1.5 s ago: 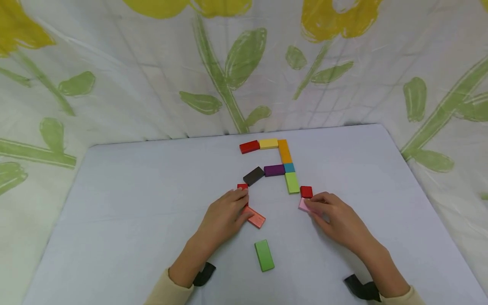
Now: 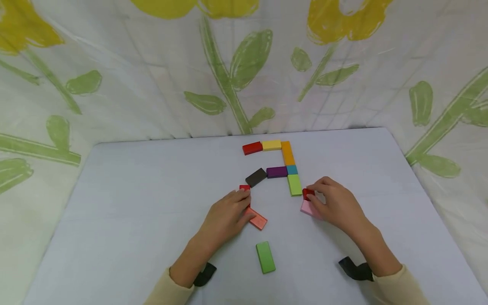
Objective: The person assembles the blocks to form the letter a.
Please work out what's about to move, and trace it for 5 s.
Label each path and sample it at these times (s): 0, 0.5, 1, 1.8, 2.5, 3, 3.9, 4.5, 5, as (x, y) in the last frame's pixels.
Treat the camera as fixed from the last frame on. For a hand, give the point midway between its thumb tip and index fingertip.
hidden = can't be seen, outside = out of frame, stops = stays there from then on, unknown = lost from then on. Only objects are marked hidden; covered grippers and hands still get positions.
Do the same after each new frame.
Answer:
small red square block: (308, 194) (309, 194) (309, 194) (313, 192) (297, 198) (295, 202) stops
right hand: (304, 196) (306, 198) (309, 197) (313, 196) (297, 203) (294, 206) stops

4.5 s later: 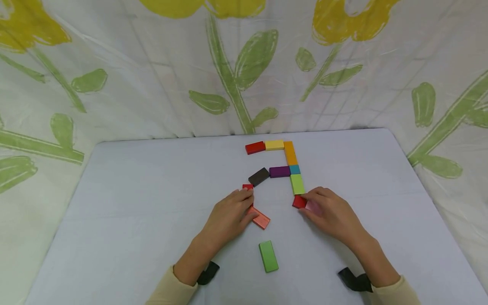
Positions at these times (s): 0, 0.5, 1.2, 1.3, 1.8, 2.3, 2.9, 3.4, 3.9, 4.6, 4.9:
green rectangular block: (268, 257) (268, 257) (268, 257) (268, 257) (269, 257) (275, 254) (276, 252) (275, 254) (277, 252) (286, 229) (285, 224)
right hand: (299, 206) (299, 208) (273, 247) (269, 253) (263, 263) (269, 260) (271, 257) (269, 260) (277, 253) (288, 230) (287, 224)

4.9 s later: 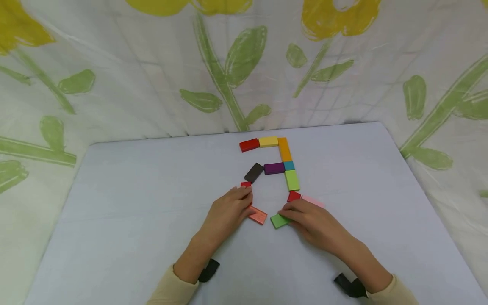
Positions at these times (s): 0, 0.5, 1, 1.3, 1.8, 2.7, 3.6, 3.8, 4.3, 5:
left hand: (250, 205) (252, 209) (255, 215) (256, 214) (254, 206) (253, 206) (253, 206) (253, 206) (253, 206) (254, 201)
right hand: (282, 221) (281, 217) (281, 216) (282, 217) (283, 217) (287, 212) (305, 204) stops

